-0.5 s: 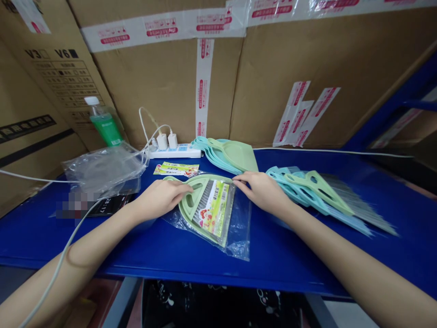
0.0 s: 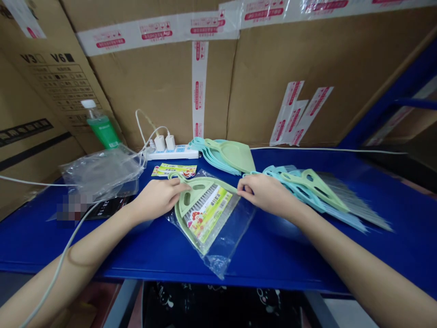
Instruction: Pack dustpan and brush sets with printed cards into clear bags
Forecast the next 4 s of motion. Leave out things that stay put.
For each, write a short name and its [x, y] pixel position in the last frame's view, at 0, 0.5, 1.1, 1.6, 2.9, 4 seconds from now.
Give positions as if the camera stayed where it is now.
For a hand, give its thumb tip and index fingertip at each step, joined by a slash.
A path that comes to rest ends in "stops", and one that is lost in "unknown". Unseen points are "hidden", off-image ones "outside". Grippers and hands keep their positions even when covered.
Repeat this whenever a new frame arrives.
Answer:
left hand: [178, 192]/[189, 191] [201, 250]/[205, 230] [194, 236]/[203, 230] [194, 234]/[194, 238] [200, 232]/[207, 230] [202, 226]/[206, 226]
right hand: [241, 191]/[242, 198] [232, 194]/[230, 195] [243, 205]/[221, 185] [239, 224]/[222, 189] [237, 226]/[222, 189] [220, 220]/[208, 202]

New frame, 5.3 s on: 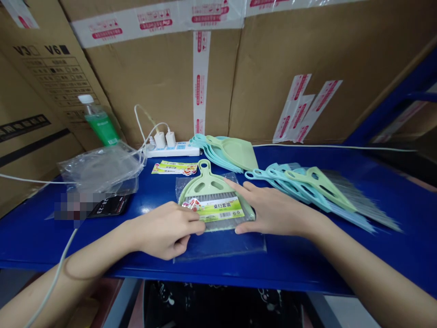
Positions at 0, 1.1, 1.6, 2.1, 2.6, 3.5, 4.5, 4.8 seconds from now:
left hand: [187, 235]/[194, 242] [194, 263]/[196, 239] [192, 232]/[193, 238] [196, 225]/[194, 235] [198, 219]/[195, 226] [196, 212]/[199, 213] [187, 212]/[202, 215] [188, 212]/[201, 215]
right hand: [235, 229]/[221, 179] [243, 191]/[231, 169] [239, 198]/[228, 187] [236, 247]/[234, 231] [245, 225]/[245, 235] [247, 210]/[243, 210] [255, 214]/[256, 214] [257, 221]/[260, 218]

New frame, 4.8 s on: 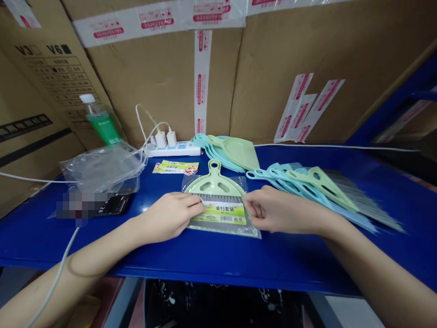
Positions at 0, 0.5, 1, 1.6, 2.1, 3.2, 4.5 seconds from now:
left hand: [189, 212]/[202, 215] [196, 219]/[212, 218] [198, 220]/[218, 217] [189, 220]/[200, 222] [175, 211]/[182, 225] [188, 216]/[188, 222] [190, 221]/[210, 219]
right hand: [259, 220]/[261, 218] [262, 219]/[264, 219] [236, 222]/[218, 227] [248, 224]/[243, 231] [254, 221]/[255, 231] [238, 211]/[260, 223] [235, 217]/[217, 226]

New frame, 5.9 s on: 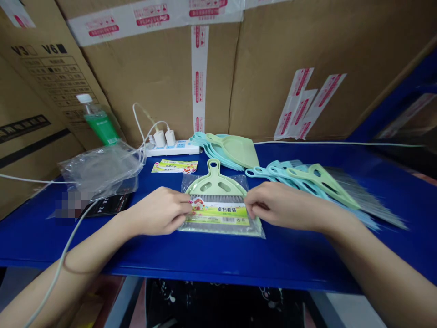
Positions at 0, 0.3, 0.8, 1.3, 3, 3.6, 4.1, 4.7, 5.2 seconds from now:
left hand: [184, 213]/[189, 219] [184, 213]/[185, 219] [197, 214]/[189, 216] [198, 213]/[187, 215] [184, 213]/[180, 225] [187, 216]/[188, 219] [194, 217]/[204, 217] [192, 219]/[212, 217] [191, 219]/[207, 219]
right hand: [256, 207]/[257, 221] [252, 206]/[261, 217] [248, 207]/[256, 216] [234, 209]/[247, 215] [244, 216]/[249, 210] [254, 216]/[252, 215] [233, 218]/[222, 223] [235, 215]/[216, 223] [241, 213]/[223, 224]

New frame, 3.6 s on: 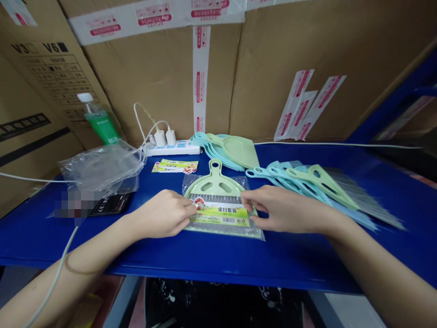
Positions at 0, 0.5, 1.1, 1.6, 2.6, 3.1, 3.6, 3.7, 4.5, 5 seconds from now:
left hand: [188, 216]/[189, 219] [195, 217]/[205, 217] [193, 219]/[212, 217] [192, 219]/[208, 219] [189, 215]/[183, 223] [188, 214]/[184, 223] [193, 218]/[188, 223] [195, 218]/[191, 223] [192, 222]/[211, 220] [191, 221]/[208, 221]
right hand: [255, 217]/[253, 215] [234, 218]/[223, 223] [236, 215]/[216, 223] [241, 213]/[224, 224] [255, 210]/[245, 224] [256, 208]/[256, 222] [242, 208]/[240, 222] [239, 212]/[233, 223] [237, 217]/[220, 227] [239, 217]/[219, 226]

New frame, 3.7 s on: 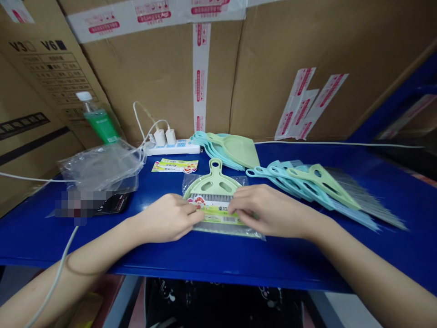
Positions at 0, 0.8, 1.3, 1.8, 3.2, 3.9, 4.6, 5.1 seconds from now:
left hand: [194, 218]/[191, 223] [191, 222]/[211, 220] [191, 221]/[208, 221] [191, 220]/[211, 219] [156, 197]/[162, 193] [141, 193]/[143, 194] [174, 197]/[168, 199] [190, 206]/[176, 208]
right hand: [239, 212]/[233, 223] [237, 217]/[220, 227] [239, 217]/[219, 226] [240, 217]/[216, 224] [250, 214]/[231, 225] [249, 214]/[231, 225] [244, 214]/[237, 226] [240, 215]/[240, 221]

